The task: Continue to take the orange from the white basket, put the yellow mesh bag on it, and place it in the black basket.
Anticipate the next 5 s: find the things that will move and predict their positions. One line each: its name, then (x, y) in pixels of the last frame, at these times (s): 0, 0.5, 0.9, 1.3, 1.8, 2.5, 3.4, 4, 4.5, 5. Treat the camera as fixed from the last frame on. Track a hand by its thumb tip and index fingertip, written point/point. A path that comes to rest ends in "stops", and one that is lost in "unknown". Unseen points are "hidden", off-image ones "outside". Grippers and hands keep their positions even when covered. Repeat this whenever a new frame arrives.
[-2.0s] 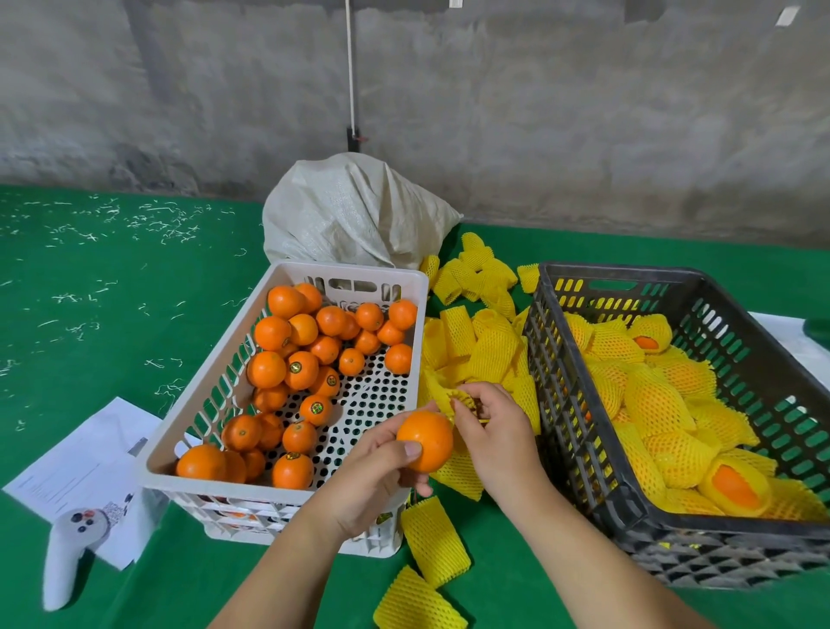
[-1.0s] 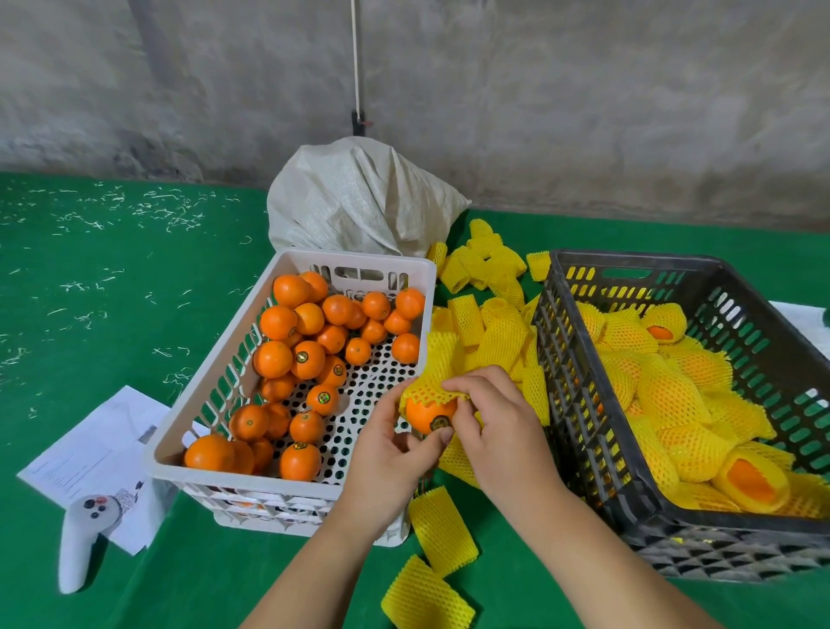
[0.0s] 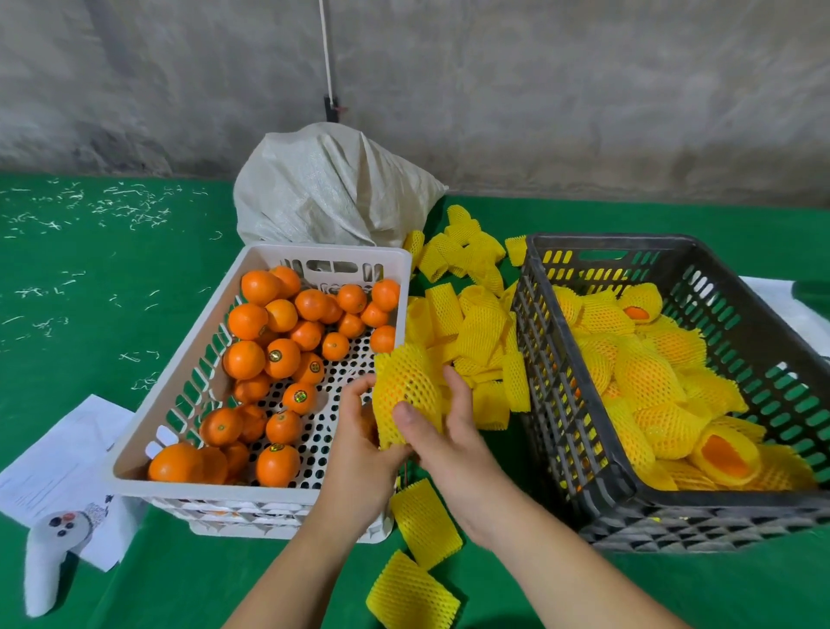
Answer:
orange: (407, 399) (614, 302) hidden hidden hidden hidden hidden hidden hidden hidden
yellow mesh sleeve: (407, 393) (614, 297) (600, 311) hidden hidden hidden hidden hidden hidden hidden
orange: (300, 398) (300, 398) (300, 398) (300, 398) (300, 398) (319, 402) (359, 407) (377, 444) (379, 444) (383, 421)
yellow mesh sleeve: (425, 523) (425, 523) (425, 523) (417, 504) (421, 512) (427, 359) (391, 399) (404, 399) (402, 385) (389, 390)
left hand: (416, 430)/(385, 374) (408, 407)/(380, 362) (389, 400)/(397, 386) (382, 415)/(389, 410) (381, 410)/(388, 404) (305, 425)/(322, 384) (366, 397)/(377, 392) (379, 435)/(401, 422) (398, 459)/(380, 378) (382, 420)/(386, 387)
right hand: (390, 410)/(435, 358) (571, 325)/(647, 280) (528, 370)/(545, 327) outside/(395, 515) (444, 515)/(442, 504) (423, 377)/(443, 345) (385, 449)/(390, 431) (408, 411)/(408, 404) (413, 418)/(397, 404) (386, 431)/(387, 401)

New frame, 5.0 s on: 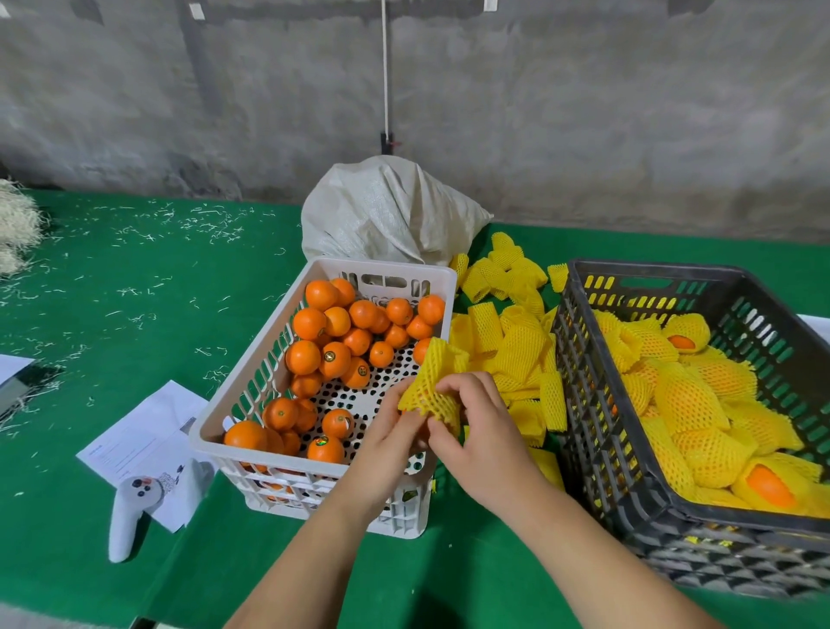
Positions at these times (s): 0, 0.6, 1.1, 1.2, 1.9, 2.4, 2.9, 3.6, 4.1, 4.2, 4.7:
orange: (429, 407) (431, 405) (423, 391) (428, 392) (464, 425) (669, 329) hidden hidden hidden hidden hidden
yellow mesh sleeve: (434, 385) (437, 379) (428, 379) (432, 381) (459, 424) (660, 329) hidden hidden hidden hidden hidden
orange: (337, 424) (337, 424) (337, 424) (337, 424) (337, 424) (337, 424) (337, 424) (370, 392) (402, 362) (420, 370) (459, 396)
left hand: (428, 408)/(432, 381) (446, 426)/(435, 392) (430, 418)/(427, 377) (436, 417)/(425, 382) (457, 462)/(440, 397) (465, 428)/(441, 389) (421, 403)/(436, 391) (355, 439)/(363, 404) (423, 361)/(398, 349) (440, 372)/(414, 357) (480, 406)/(446, 370)
right hand: (431, 418)/(433, 392) (461, 388)/(453, 379) (442, 413)/(436, 371) (454, 411)/(446, 369) (428, 429)/(464, 380) (631, 328)/(696, 328) (469, 444)/(457, 402) (483, 421)/(470, 416) (507, 468)/(491, 449) (522, 493)/(489, 465) (532, 521)/(523, 499)

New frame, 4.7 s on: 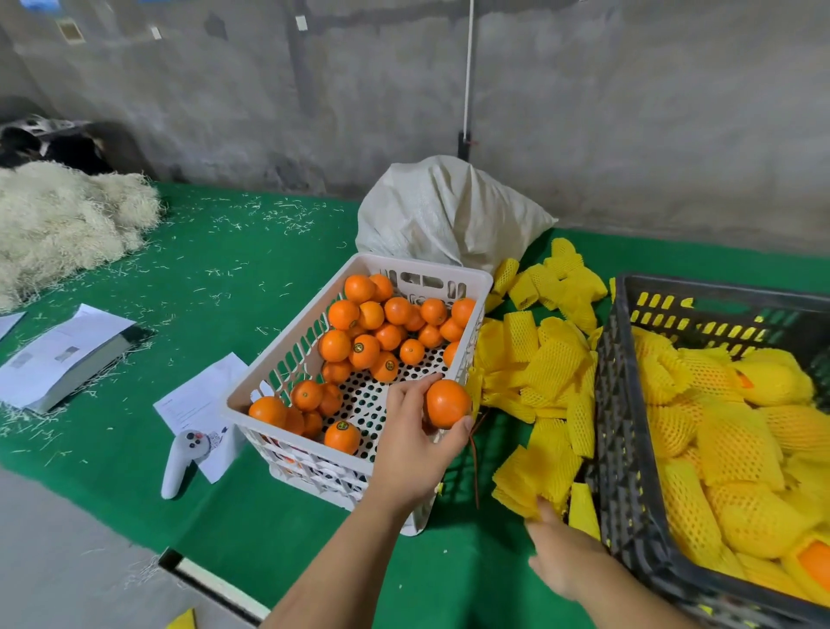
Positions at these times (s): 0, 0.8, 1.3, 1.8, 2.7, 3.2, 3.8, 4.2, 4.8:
orange: (446, 402) (456, 405) (467, 405) (463, 402) (444, 404) (432, 403) (440, 426) (420, 392) (431, 394)
yellow mesh sleeve: (521, 480) (481, 481) (480, 478) (489, 469) (491, 399) (466, 381) (481, 380) (451, 372) (433, 374)
left hand: (471, 416)/(443, 374) (478, 407)/(459, 382) (487, 413)/(467, 381) (484, 410)/(465, 380) (455, 394)/(463, 390) (435, 384)/(459, 395) (444, 414)/(472, 413) (442, 394)/(428, 373) (435, 390)/(438, 377)
right hand: (530, 546)/(527, 521) (501, 500)/(490, 468) (486, 508)/(486, 494) (442, 474)/(435, 463) (485, 427)/(504, 371) (475, 404)/(469, 390) (470, 397)/(477, 396) (461, 410)/(461, 395) (454, 391)/(453, 365)

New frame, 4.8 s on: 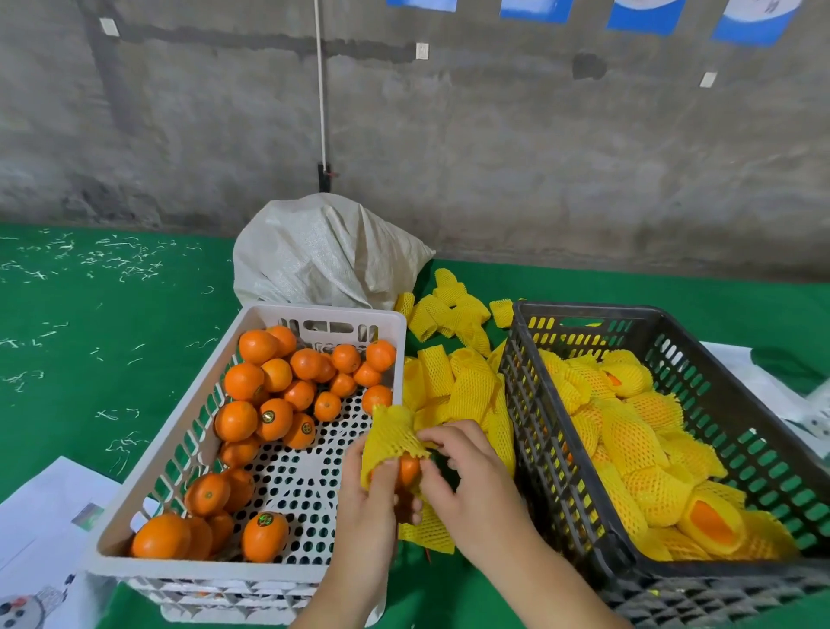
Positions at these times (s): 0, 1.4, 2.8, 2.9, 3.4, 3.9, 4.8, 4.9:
orange: (401, 467) (424, 485) hidden hidden hidden hidden hidden hidden
yellow mesh sleeve: (393, 441) (424, 479) hidden hidden hidden hidden hidden hidden
orange: (265, 537) (265, 537) (306, 529) (317, 511) (434, 468) (430, 462) (415, 452) (408, 458)
yellow mesh sleeve: hidden hidden (493, 487) (492, 477) (433, 431) (457, 421) (447, 421) (424, 427)
left hand: (399, 459)/(392, 440) (446, 488)/(424, 439) (305, 539)/(300, 511) (322, 521)/(309, 500) (426, 469)/(437, 453) (436, 453)/(447, 445) (450, 464)/(415, 429) (444, 473)/(404, 438)
right hand: (424, 457)/(416, 428) (405, 484)/(421, 427) (476, 536)/(478, 517) (471, 519)/(476, 498) (452, 444)/(455, 428) (459, 440)/(459, 430) (468, 471)/(456, 458) (463, 476)/(451, 463)

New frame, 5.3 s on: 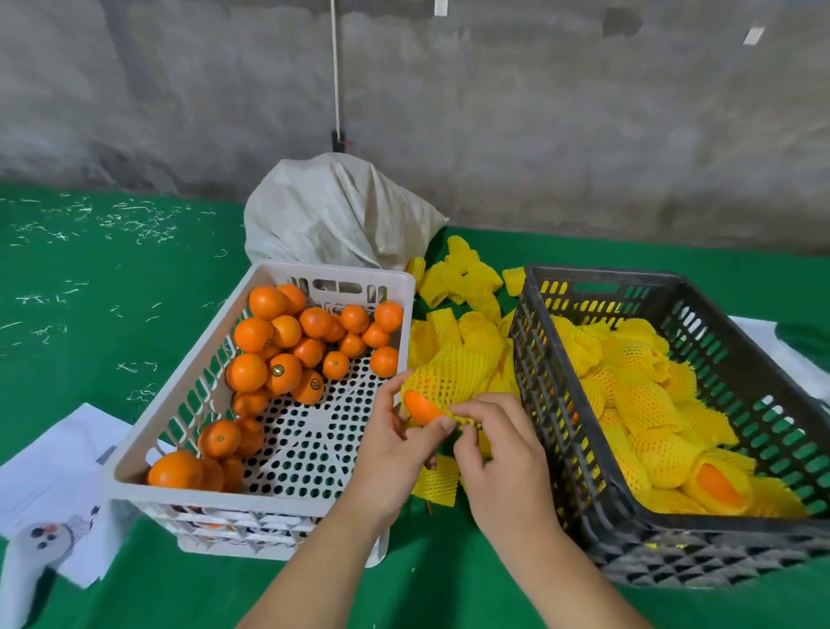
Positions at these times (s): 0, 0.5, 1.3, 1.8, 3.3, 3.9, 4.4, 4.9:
orange: (427, 399) (438, 395) (471, 392) hidden hidden hidden hidden hidden
yellow mesh sleeve: (449, 379) (437, 380) (466, 398) (618, 371) hidden hidden hidden hidden
orange: (307, 388) (307, 388) (307, 388) (307, 388) hidden (404, 379) (416, 405) (439, 430)
yellow mesh sleeve: (485, 465) (485, 465) (485, 465) (485, 465) (432, 387) (461, 373) (462, 365) (463, 366)
left hand: (452, 422)/(426, 378) (450, 416)/(431, 383) (469, 428)/(454, 376) (439, 404)/(444, 388) (296, 415)/(331, 372) (393, 366)/(416, 381) (407, 383)/(432, 399) (458, 443)/(444, 387)
right hand: (470, 423)/(457, 409) (463, 415)/(459, 383) (442, 415)/(488, 359) (577, 379)/(649, 348) (447, 411)/(434, 374) (469, 392)/(474, 354) (461, 389)/(459, 372) (468, 372)/(463, 374)

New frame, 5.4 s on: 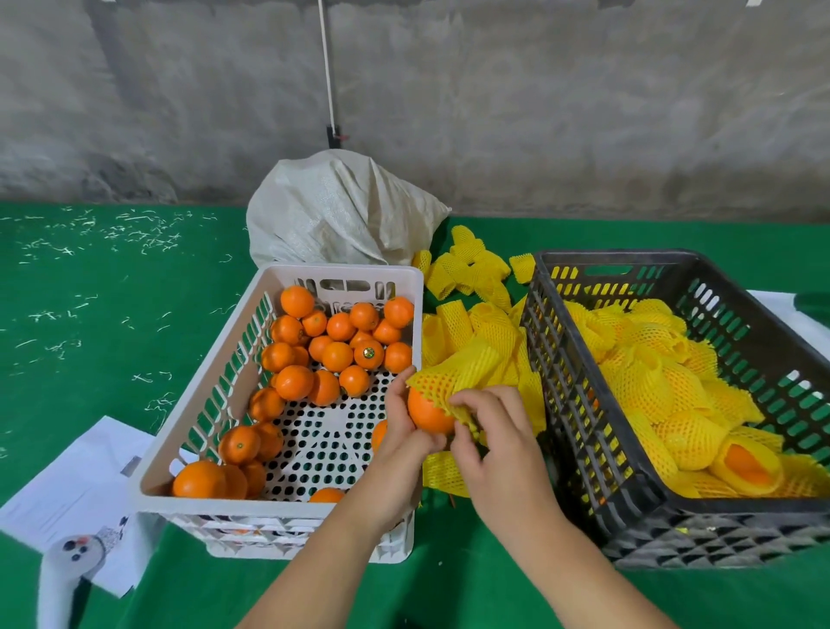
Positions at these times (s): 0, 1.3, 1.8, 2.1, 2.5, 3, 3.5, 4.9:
orange: (433, 406) (425, 390) (434, 390) (459, 407) (706, 392) hidden hidden hidden
yellow mesh sleeve: (455, 375) (432, 380) (436, 387) (460, 405) (701, 387) (788, 427) stops
orange: (328, 497) (328, 497) (328, 497) (328, 497) (328, 497) (328, 497) (328, 497) (460, 431)
yellow mesh sleeve: (446, 473) (446, 473) (446, 473) (446, 473) (446, 473) (446, 473) (450, 466) (473, 369)
left hand: (444, 429)/(424, 369) (434, 418)/(409, 370) (450, 426)/(419, 370) (471, 439)/(442, 377) (473, 435)/(461, 389) (452, 416)/(464, 403) (363, 432)/(369, 413) (478, 458)/(446, 394)
right hand: (459, 429)/(452, 402) (458, 416)/(451, 397) (476, 422)/(468, 404) (462, 430)/(488, 389) (658, 393)/(706, 385) (690, 416)/(740, 384) (457, 527)/(443, 497) (502, 405)/(494, 395)

